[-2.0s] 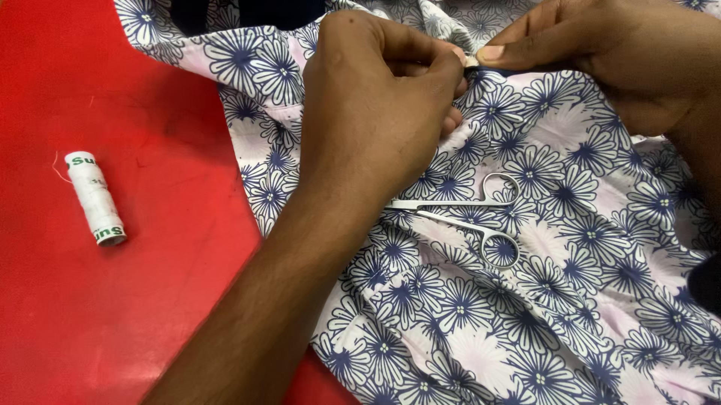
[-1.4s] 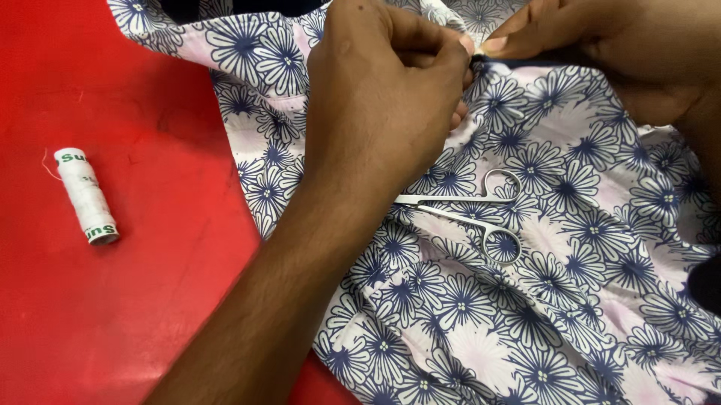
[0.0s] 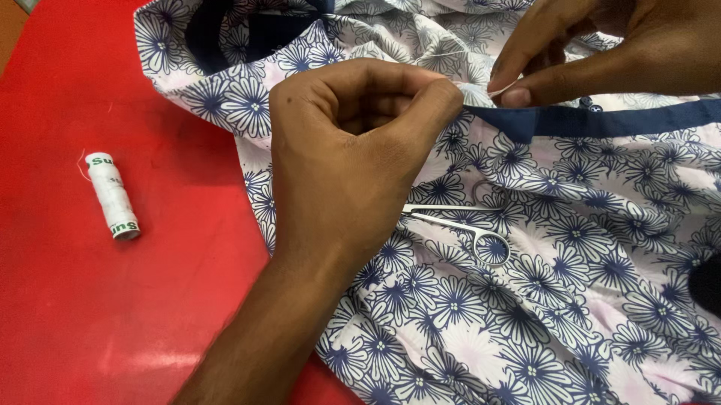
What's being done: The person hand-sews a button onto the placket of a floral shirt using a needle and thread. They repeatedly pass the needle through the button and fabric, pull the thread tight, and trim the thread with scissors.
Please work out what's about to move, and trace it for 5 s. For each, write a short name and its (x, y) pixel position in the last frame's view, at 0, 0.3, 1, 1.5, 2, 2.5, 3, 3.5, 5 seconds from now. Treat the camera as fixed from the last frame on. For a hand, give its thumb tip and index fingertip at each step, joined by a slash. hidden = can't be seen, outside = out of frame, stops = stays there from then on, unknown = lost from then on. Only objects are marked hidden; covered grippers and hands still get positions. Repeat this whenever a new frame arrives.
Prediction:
floral shirt with navy placket: (490, 208) (501, 205) (501, 205) (493, 221) (478, 223) stops
sewing needle with white thread: (493, 92) (486, 77) hidden hidden hidden hidden hidden hidden hidden
left hand: (448, 91)/(446, 97) (468, 115)/(451, 107) (482, 75)/(470, 92) (465, 81)/(447, 95) (462, 97)/(449, 104) (473, 93)/(463, 98) (471, 88)/(474, 101) (459, 95)/(458, 98) (441, 118)/(425, 135)
right hand: (515, 98)/(502, 96) (532, 86)/(516, 79) (494, 101)/(466, 45) (488, 86)/(481, 75) (478, 53)/(466, 53) (480, 70)/(483, 89) (492, 85)/(501, 85) (503, 91)/(511, 87) (477, 107)/(466, 74)

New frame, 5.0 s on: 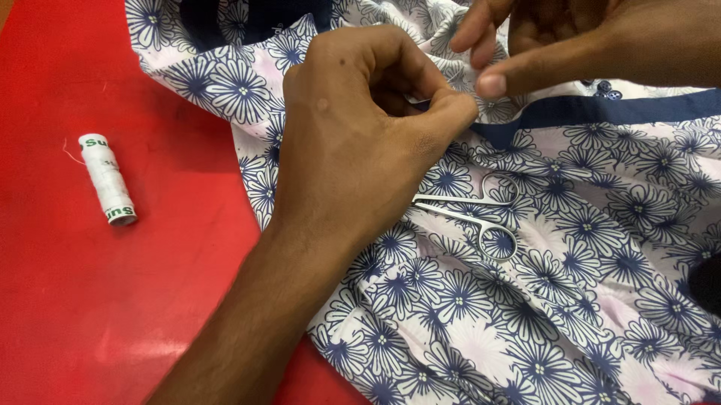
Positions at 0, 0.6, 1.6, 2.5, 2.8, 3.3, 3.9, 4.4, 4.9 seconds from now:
floral shirt with navy placket: (491, 202) (489, 206) (478, 214) (481, 213) (477, 214) (478, 214) (482, 210) (479, 207) (487, 210)
sewing needle with white thread: hidden hidden (438, 89) (423, 85) (428, 84) (435, 82) (434, 94) (475, 62) (489, 97)
left hand: (454, 91)/(437, 109) (443, 120)/(428, 132) (439, 97)/(427, 97) (433, 92)/(426, 88) (434, 87)/(430, 102) (427, 92)/(428, 105) (432, 103)/(428, 106) (422, 113)/(424, 79) (431, 109)/(435, 79)
right hand: (487, 84)/(475, 50) (457, 98)/(459, 89) (442, 58)/(451, 70) (438, 70)/(438, 70) (444, 72)/(450, 68) (448, 53)/(451, 65) (447, 75)/(445, 73) (482, 61)/(485, 62) (530, 74)/(530, 79)

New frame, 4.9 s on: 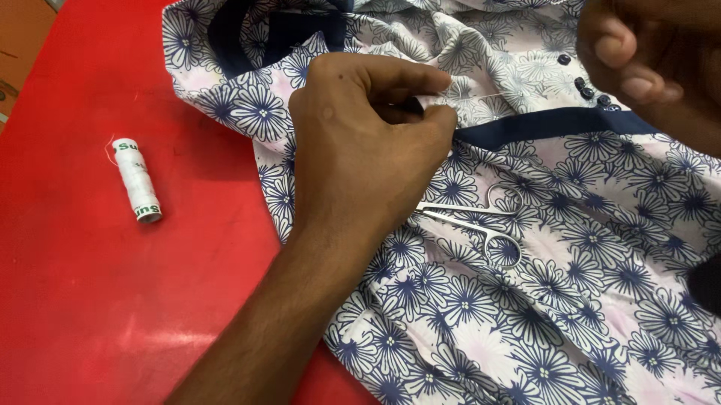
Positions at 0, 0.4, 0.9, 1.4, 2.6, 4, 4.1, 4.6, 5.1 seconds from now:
floral shirt with navy placket: (498, 208) (490, 208) (488, 208) (489, 208) (486, 204) (485, 214) stops
sewing needle with white thread: (501, 93) (489, 94) (483, 90) (524, 68) (486, 67) (531, 51) (537, 52) (507, 66) (462, 88)
left hand: (441, 106)/(445, 76) (429, 122)/(441, 60) (442, 101)/(453, 19) (439, 106)/outside (440, 86)/outside (447, 114)/(423, 148) (458, 99)/(428, 144) (446, 96)/(417, 132) (449, 117)/(410, 151)
right hand: (544, 70)/(544, 74) (556, 66)/(556, 71) (546, 70)/(545, 76) (529, 75)/(530, 81) (516, 42)/(502, 84) (685, 34)/(713, 46) (685, 24)/(700, 43) (501, 73)/(523, 87) (488, 76)/(534, 128)

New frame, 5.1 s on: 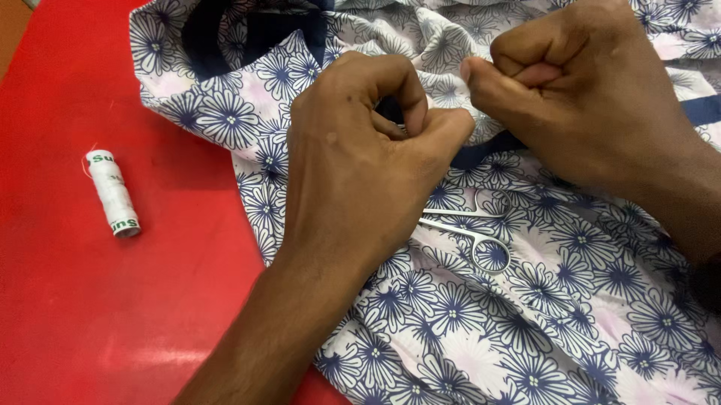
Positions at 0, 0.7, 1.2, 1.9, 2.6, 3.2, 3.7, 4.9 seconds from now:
floral shirt with navy placket: (484, 214) (485, 216) (485, 219) (483, 215) (482, 210) (484, 210) (489, 221) (500, 232)
small silver scissors: (445, 220) (445, 220) (445, 220) (445, 220) (445, 220) (445, 220) (445, 220) (466, 193)
sewing needle with white thread: (460, 85) hidden hidden (433, 84) (455, 62) (459, 61) (459, 75) (441, 91)
left hand: (446, 117)/(405, 153) (430, 115)/(399, 148) (451, 99)/(392, 121) (443, 92)/(394, 83) (426, 95)/(422, 86) (435, 92)/(429, 94) (456, 61)/(456, 85) (427, 63)/(447, 88)
right hand: (486, 73)/(535, 126) (540, 58)/(572, 90) (479, 93)/(485, 64) (451, 81)/(447, 80) (483, 41)/(476, 54) (484, 41)/(479, 51) (490, 51)/(510, 30) (513, 230)/(519, 215)

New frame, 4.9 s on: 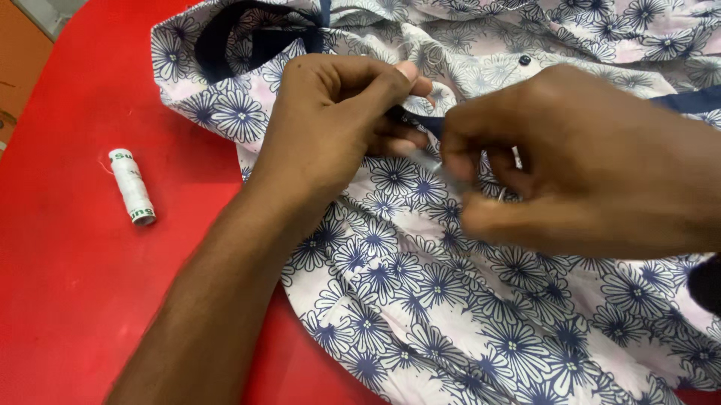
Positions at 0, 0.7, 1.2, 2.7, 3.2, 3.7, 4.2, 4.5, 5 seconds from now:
small silver scissors: (448, 178) (453, 66) (492, 39) (508, 154) (511, 155) (518, 152) (507, 149) (523, 115) (494, 190)
sewing needle with white thread: (424, 90) (404, 68) (407, 71) (422, 103) (427, 107) (424, 101) (416, 94) (410, 47) hidden
left hand: (410, 66)/(430, 88) (391, 44)/(416, 73) (408, 49)/(423, 70) (418, 76)/(435, 97) (422, 80)/(436, 98) (416, 77)/(432, 94) (412, 64)/(431, 85) (391, 41)/(415, 62) (375, 33)/(403, 54)
right hand: (494, 213)/(498, 200) (469, 93)/(458, 80) (501, 55)/(470, 61) (564, 202)/(530, 185) (565, 201)/(532, 187) (563, 202)/(524, 182) (553, 200)/(527, 181) (553, 180)/(521, 133) (536, 223)/(513, 209)

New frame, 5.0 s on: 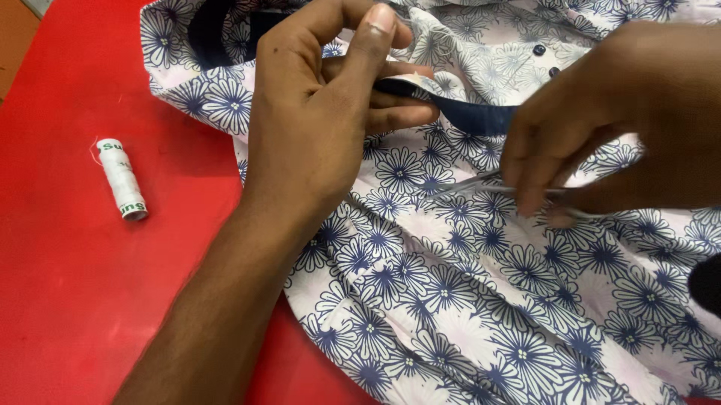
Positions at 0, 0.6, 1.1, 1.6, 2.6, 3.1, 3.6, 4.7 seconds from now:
floral shirt with navy placket: (473, 205) (471, 211) (461, 219) (464, 218) (466, 213) stops
sewing needle with white thread: hidden hidden hidden hidden hidden (418, 27) hidden (454, 30)
navy button: hidden hidden (449, 73) (449, 62) (441, 105) (430, 87) (430, 87) hidden
left hand: (375, 12)/(405, 37) (398, 2)/(423, 21) outside/(412, 49) (393, 5)/(399, 62) (413, 22)/(429, 49) outside/(422, 39) outside/(395, 20) (515, 10)/(475, 60)
right hand: (544, 224)/(520, 209) (452, 87)/(453, 78) (487, 66)/(462, 73) (458, 87)/(510, 96) (454, 93)/(454, 92) (433, 46)/(437, 40) (485, 31)/(479, 36) (549, 74)/(528, 95)

